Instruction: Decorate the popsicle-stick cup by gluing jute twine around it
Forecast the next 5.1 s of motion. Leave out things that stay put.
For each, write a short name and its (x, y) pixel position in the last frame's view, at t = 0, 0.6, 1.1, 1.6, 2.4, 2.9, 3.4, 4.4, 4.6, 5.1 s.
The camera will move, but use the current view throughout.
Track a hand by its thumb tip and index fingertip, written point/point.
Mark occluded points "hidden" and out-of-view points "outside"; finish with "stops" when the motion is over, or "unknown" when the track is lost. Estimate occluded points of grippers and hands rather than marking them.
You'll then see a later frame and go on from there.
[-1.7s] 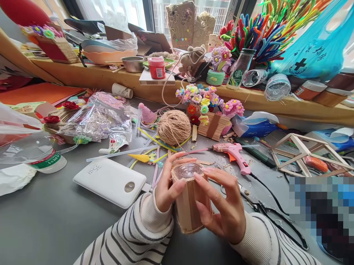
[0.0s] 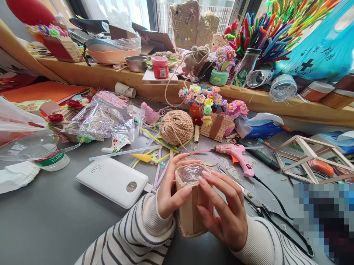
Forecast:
popsicle-stick cup: (191, 200) (191, 201) (192, 199) (191, 200) (191, 202) (191, 200) (192, 201) (194, 200) (194, 200) (183, 185)
strand of jute twine: (188, 185) (188, 185) (189, 184) (189, 185) (187, 188) (189, 185) (190, 185) (195, 191) (195, 191) (191, 203)
left hand: (190, 188)/(188, 156) (189, 187)/(188, 156) (191, 188)/(188, 156) (183, 185)/(188, 156) (189, 186)/(189, 157) (189, 184)/(188, 156) (185, 185)/(187, 157) (185, 193)/(186, 160) (186, 194)/(186, 159) (192, 200)/(172, 164)
right hand: (205, 202)/(199, 181) (204, 203)/(198, 184) (205, 203)/(198, 186) (206, 204)/(197, 184) (202, 203)/(193, 187) (202, 201)/(193, 188) (204, 202)/(194, 190) (214, 207)/(196, 198) (214, 204)/(196, 199) (213, 207)/(192, 204)

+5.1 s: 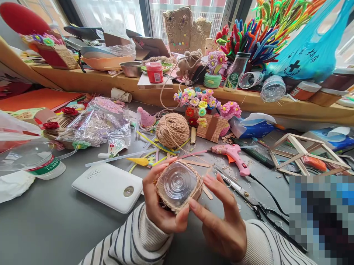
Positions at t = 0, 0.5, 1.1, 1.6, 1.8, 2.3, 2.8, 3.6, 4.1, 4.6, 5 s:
popsicle-stick cup: (179, 187) (179, 188) (183, 188) (185, 190) (185, 190) (185, 191) (185, 191) (189, 185) (191, 184) (193, 188) (197, 198)
strand of jute twine: (187, 204) (186, 206) (188, 201) (189, 204) (189, 203) (188, 204) (189, 205) (189, 187) (193, 196) (217, 219) (219, 229)
left hand: (188, 201)/(167, 167) (188, 204)/(168, 168) (191, 203)/(173, 167) (190, 207)/(176, 167) (189, 206)/(176, 167) (190, 206)/(177, 169) (189, 207)/(176, 167) (199, 198)/(181, 160) (204, 203)/(184, 163) (202, 202)/(183, 162) (195, 195)/(190, 166)
right hand: (209, 207)/(188, 205) (208, 212)/(187, 207) (210, 214)/(189, 205) (208, 219)/(191, 209) (209, 218)/(191, 207) (209, 219)/(188, 209) (208, 219)/(191, 210) (206, 197)/(204, 170) (211, 196)/(197, 188) (216, 186)/(206, 174) (201, 184)/(198, 164)

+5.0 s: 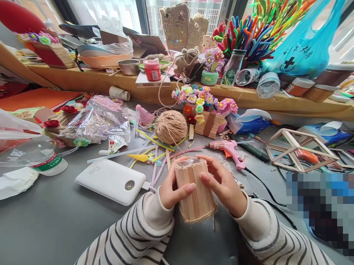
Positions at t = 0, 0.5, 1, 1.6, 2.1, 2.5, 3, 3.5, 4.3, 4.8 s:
popsicle-stick cup: (194, 190) (190, 181) (186, 179) (187, 179) (187, 178) (188, 180) (182, 175) stops
pink hot glue gun: (227, 149) (228, 147) (227, 147) (229, 142) (235, 137) (241, 133) (243, 144) (241, 150) stops
strand of jute twine: (214, 217) (213, 209) (213, 207) (213, 207) (213, 206) (213, 207) (211, 205) (209, 206) stops
left hand: (192, 187)/(188, 161) (193, 181)/(181, 155) (179, 168)/(174, 155) (184, 169)/(174, 153) (184, 167)/(176, 154) (185, 172)/(178, 153) (190, 179)/(173, 153) (191, 181)/(171, 152) stops
right hand: (198, 176)/(195, 159) (222, 148)/(231, 153) (224, 152)/(232, 152) (225, 149)/(232, 150) (230, 143)/(235, 147) (233, 141)/(243, 145) (233, 151)/(244, 152) (233, 158)/(254, 174) (235, 161)/(256, 178) (239, 159)/(261, 178)

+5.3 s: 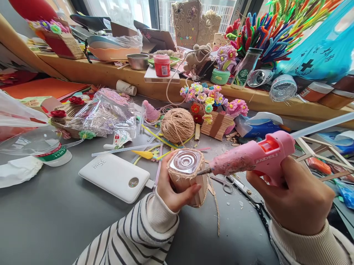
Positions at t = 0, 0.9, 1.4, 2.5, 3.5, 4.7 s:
pink hot glue gun: (262, 155) (261, 156) (263, 156) (267, 156) (270, 155) (271, 154)
right hand: (253, 164)/(279, 188) (254, 162)/(278, 186) (253, 164)/(274, 183) (256, 162)/(278, 185) (257, 161)/(277, 182) (261, 160)/(290, 185)

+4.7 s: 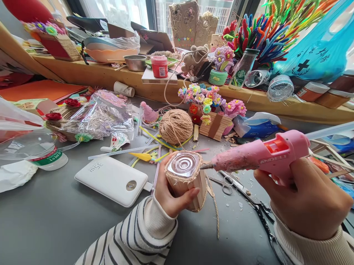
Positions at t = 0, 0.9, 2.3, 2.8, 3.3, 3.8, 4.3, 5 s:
popsicle-stick cup: (186, 180) (186, 180) (187, 181) (187, 181) (187, 181) (187, 180) (194, 192) (188, 184)
pink hot glue gun: (269, 155) (268, 153) (267, 149) (266, 149) (265, 148) (264, 147) (259, 139) (234, 151)
strand of jute twine: (217, 213) (217, 214) (218, 213) (217, 214) (217, 213) (217, 212) (224, 222) (221, 214)
left hand: (193, 190)/(176, 154) (195, 190)/(177, 153) (199, 190)/(180, 153) (198, 191)/(180, 153) (197, 192)/(180, 154) (200, 192)/(180, 153) (181, 180)/(189, 155) (172, 164)/(185, 154)
right hand: (260, 161)/(289, 186) (260, 158)/(288, 185) (257, 156)/(281, 178) (260, 156)/(265, 162) (258, 156)/(264, 155) (259, 155)/(266, 163) (247, 146)/(264, 154) (232, 152)/(238, 155)

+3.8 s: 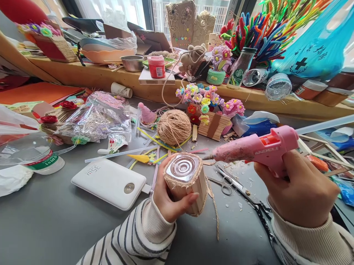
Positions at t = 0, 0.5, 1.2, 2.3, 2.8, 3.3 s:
popsicle-stick cup: (186, 183) (193, 194) (186, 186) (195, 187) (196, 191) (197, 191)
pink hot glue gun: (263, 148) (257, 139) (233, 150) (234, 155) stops
strand of jute twine: (216, 215) (223, 224) (221, 216) (223, 185) (225, 181) (211, 176)
left hand: (198, 194)/(178, 154) (179, 183)/(187, 157) (170, 166)/(183, 155) (192, 173)/(183, 157) (196, 183)/(183, 155) (200, 186)/(182, 154)
right hand: (257, 156)/(264, 164) (246, 146)/(263, 154) (231, 152)/(237, 155) (237, 193)/(239, 196) (237, 183)/(236, 183) (219, 177)/(216, 177)

